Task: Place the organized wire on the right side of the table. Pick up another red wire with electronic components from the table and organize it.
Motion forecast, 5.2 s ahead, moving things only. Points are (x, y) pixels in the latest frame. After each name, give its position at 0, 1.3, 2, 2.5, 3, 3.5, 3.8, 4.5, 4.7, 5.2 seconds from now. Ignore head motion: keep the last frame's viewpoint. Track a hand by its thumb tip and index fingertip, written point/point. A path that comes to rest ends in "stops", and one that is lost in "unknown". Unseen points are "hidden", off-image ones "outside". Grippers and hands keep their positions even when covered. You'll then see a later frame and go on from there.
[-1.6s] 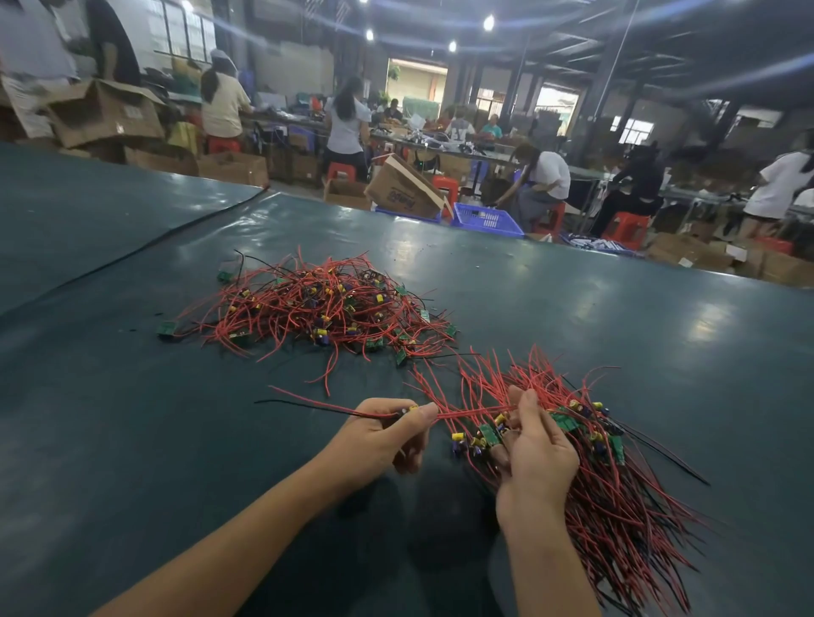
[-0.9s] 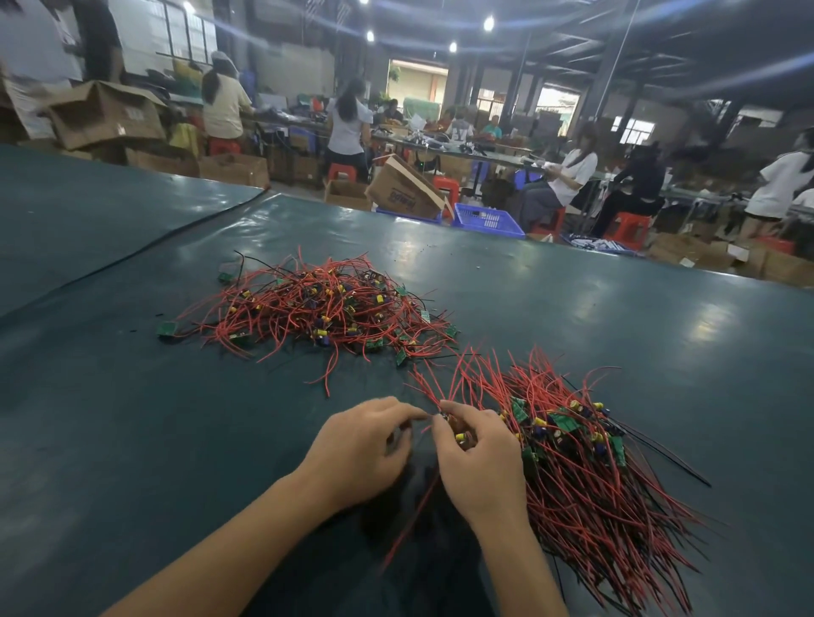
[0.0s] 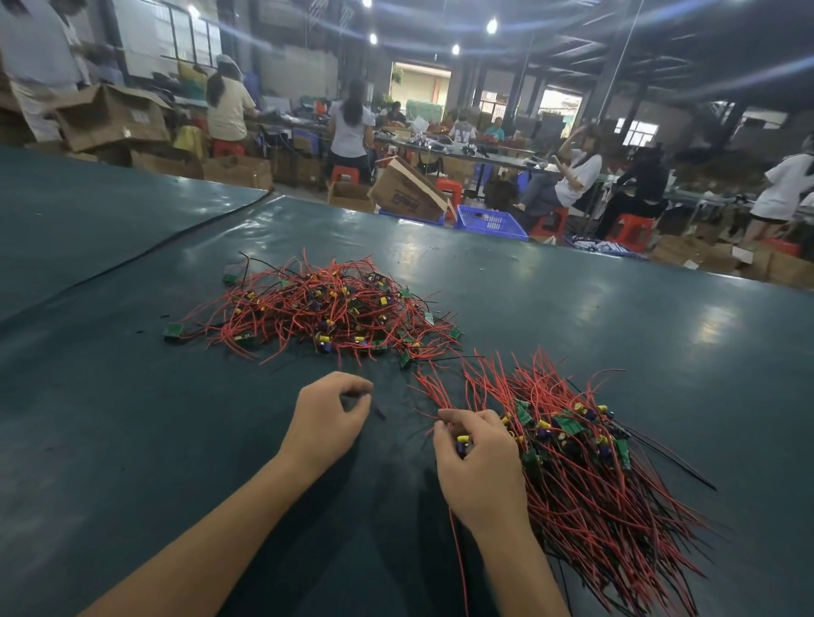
red wire with small circuit board: (361, 345) (431, 387) (424, 390) (402, 373) (409, 407) (411, 415) (405, 405) (392, 395) (403, 398) (379, 365)
left hand: (365, 393)/(373, 381) (445, 447)/(445, 435) (415, 378)/(423, 391) (393, 367)/(403, 380) (435, 402)/(440, 420) (445, 407)/(443, 438) (434, 400)/(437, 431) (418, 388)/(424, 408) (422, 403)/(422, 415) (371, 351)/(385, 367)
right hand: (438, 417)/(434, 410) (444, 400)/(428, 403) (440, 402)/(431, 462) (454, 392)/(442, 415) (445, 395)/(421, 406) (520, 392)/(501, 395) (465, 388)/(446, 406) (515, 390)/(495, 394) (527, 389)/(505, 393) (525, 379)/(487, 391)

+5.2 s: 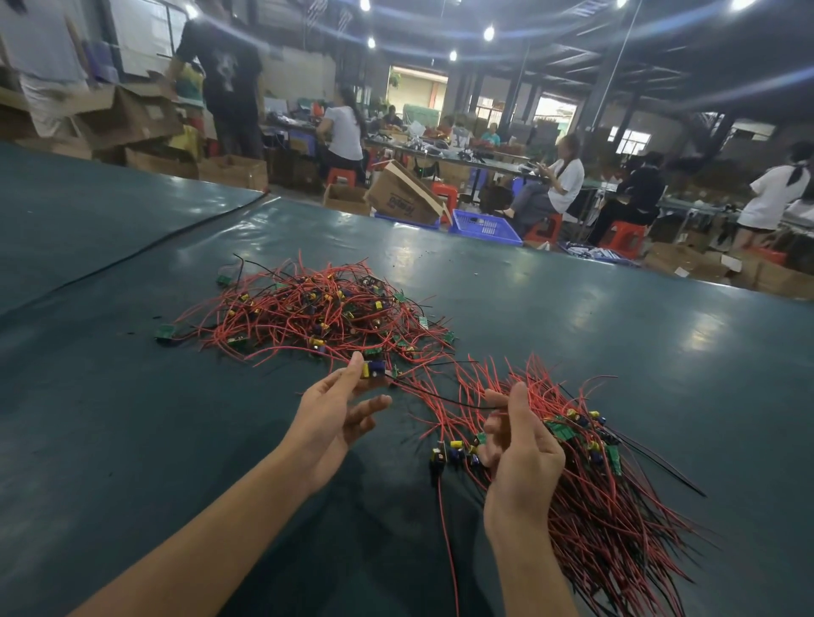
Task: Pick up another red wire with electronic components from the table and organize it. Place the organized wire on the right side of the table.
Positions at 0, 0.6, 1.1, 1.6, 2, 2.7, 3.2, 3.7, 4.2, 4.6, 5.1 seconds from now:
red wire with small circuit board: (374, 370) (412, 434) (411, 402) (418, 407) (417, 398) (417, 402) (448, 420) (466, 446) (456, 458) stops
red wire with small circuit board: (318, 346) (318, 346) (318, 346) (318, 346) (318, 346) (318, 346) (318, 346) (318, 346) (330, 359) (337, 363) (351, 363)
left hand: (365, 355)/(379, 371) (431, 399)/(429, 441) (446, 410)/(443, 422) (433, 406)/(440, 420) (421, 396)/(424, 410) (418, 396)/(425, 412) (420, 432)/(446, 389) (354, 402)/(343, 370) (360, 394)/(353, 374) (374, 408)/(372, 380) (373, 388)/(383, 379)
right hand: (519, 385)/(481, 397) (424, 403)/(404, 419) (440, 399)/(419, 402) (439, 398)/(426, 411) (521, 394)/(512, 401) (522, 396)/(502, 399) (442, 400)/(449, 385) (444, 423)/(448, 404) (437, 418)/(437, 408) stops

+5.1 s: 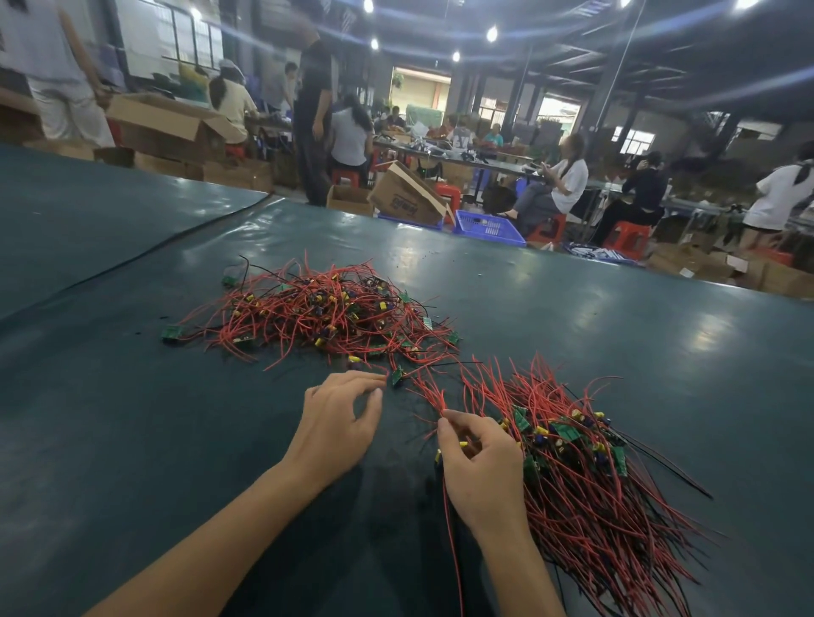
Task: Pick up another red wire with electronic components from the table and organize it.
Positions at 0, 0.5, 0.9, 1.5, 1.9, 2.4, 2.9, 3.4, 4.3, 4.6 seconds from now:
red wire with small circuit board: (356, 363) (430, 426) (449, 407) (424, 415) (422, 432) (420, 402) (428, 409) (410, 407) (388, 398) (393, 401)
left hand: (378, 388)/(387, 379) (425, 407)/(436, 434) (424, 417)/(438, 421) (415, 396)/(418, 412) (418, 399)/(423, 426) (399, 377)/(396, 386) (433, 416)/(434, 407) (439, 412)/(432, 412) (414, 399)/(410, 389) (417, 402)/(414, 392)
right hand: (442, 418)/(436, 411) (447, 412)/(440, 404) (489, 391)/(465, 383) (442, 401)/(439, 395) (440, 405)/(448, 421) (454, 402)/(449, 406) (464, 394)/(447, 401) (435, 403)/(425, 404) (441, 398)/(422, 423) (455, 398)/(438, 423)

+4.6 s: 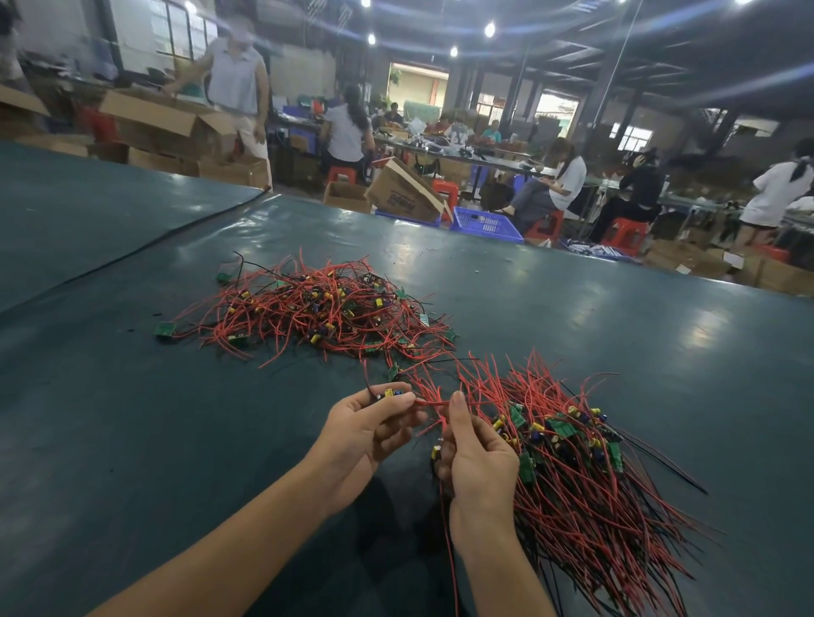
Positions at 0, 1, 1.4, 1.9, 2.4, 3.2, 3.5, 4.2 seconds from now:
red wire with small circuit board: (387, 398) (383, 407) (387, 401) (371, 367) (409, 413) (405, 410) (408, 424) (407, 422)
left hand: (412, 399)/(410, 389) (417, 410)/(410, 397) (419, 409)/(412, 392) (383, 370)/(385, 364) (430, 416)/(423, 386) (398, 372)/(434, 434) (426, 396)/(441, 425) (437, 397)/(421, 442)
right hand: (451, 395)/(433, 421) (486, 395)/(470, 411) (483, 398)/(463, 405) (480, 387)/(458, 397) (431, 392)/(409, 421) (427, 400)/(409, 416) (448, 392)/(417, 399) (482, 387)/(452, 399)

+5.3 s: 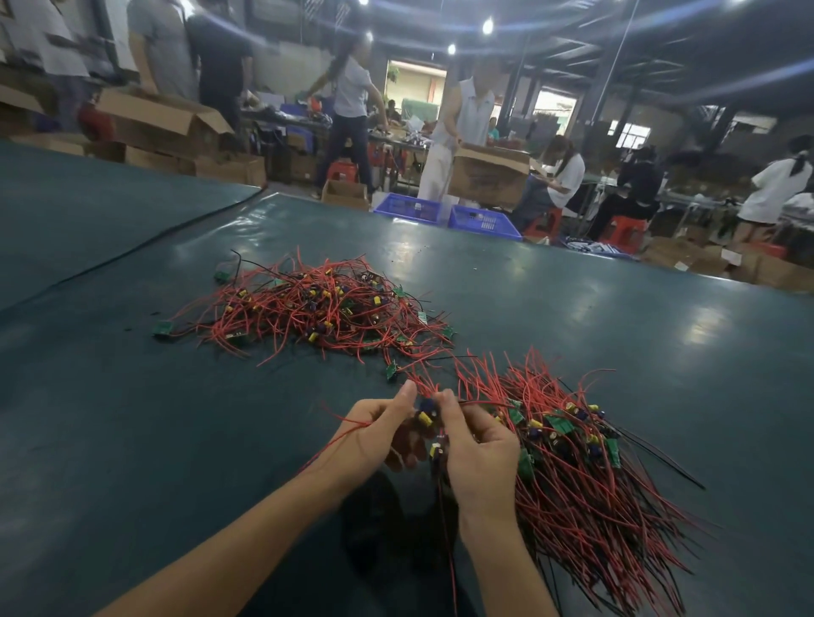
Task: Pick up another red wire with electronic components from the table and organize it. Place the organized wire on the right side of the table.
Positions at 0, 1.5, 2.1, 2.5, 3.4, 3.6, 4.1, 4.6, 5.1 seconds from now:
red wire with small circuit board: hidden hidden (343, 314) (336, 332) (393, 412) (392, 417) (404, 419) (412, 412) (410, 414)
left hand: (415, 377)/(436, 436) (323, 327)/(326, 321) (351, 335)/(341, 308) (351, 345)/(343, 318) (377, 386)/(387, 374) (386, 390)/(393, 380) (371, 381)/(385, 379) (376, 383)/(372, 373) (399, 408)/(398, 406)
right hand: (443, 389)/(424, 404) (470, 387)/(449, 406) (454, 381)/(435, 408) (457, 380)/(434, 405) (405, 396)/(400, 394) (385, 405)/(383, 397) (383, 414)/(389, 394) (424, 394)/(416, 398) (421, 393)/(421, 396)

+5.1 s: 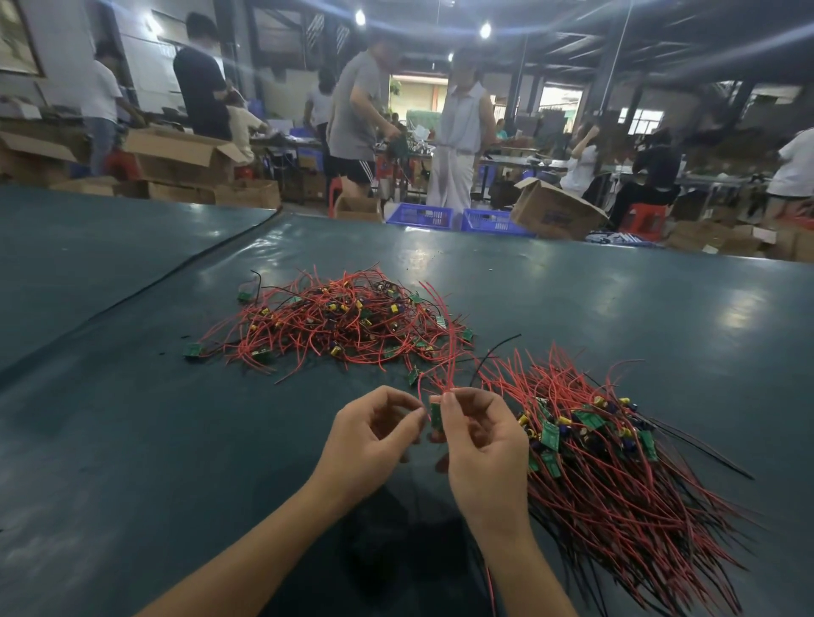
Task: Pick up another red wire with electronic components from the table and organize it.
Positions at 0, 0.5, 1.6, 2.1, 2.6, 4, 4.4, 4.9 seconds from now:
red wire with small circuit board: (436, 417) (434, 410) (415, 410) (394, 412) (387, 402) (371, 370) (413, 417) (434, 414)
left hand: (424, 412)/(424, 411) (411, 398)/(418, 388) (429, 413)/(416, 400) (430, 399)/(431, 421) (415, 398)/(421, 417) (368, 363)/(384, 380) (422, 397)/(429, 434) (453, 423)/(454, 427)
right hand: (445, 396)/(445, 399) (445, 399)/(445, 387) (453, 390)/(442, 419) (453, 390)/(430, 402) (515, 383)/(492, 388) (521, 377)/(486, 391) (432, 400)/(410, 424) (453, 394)/(434, 405)

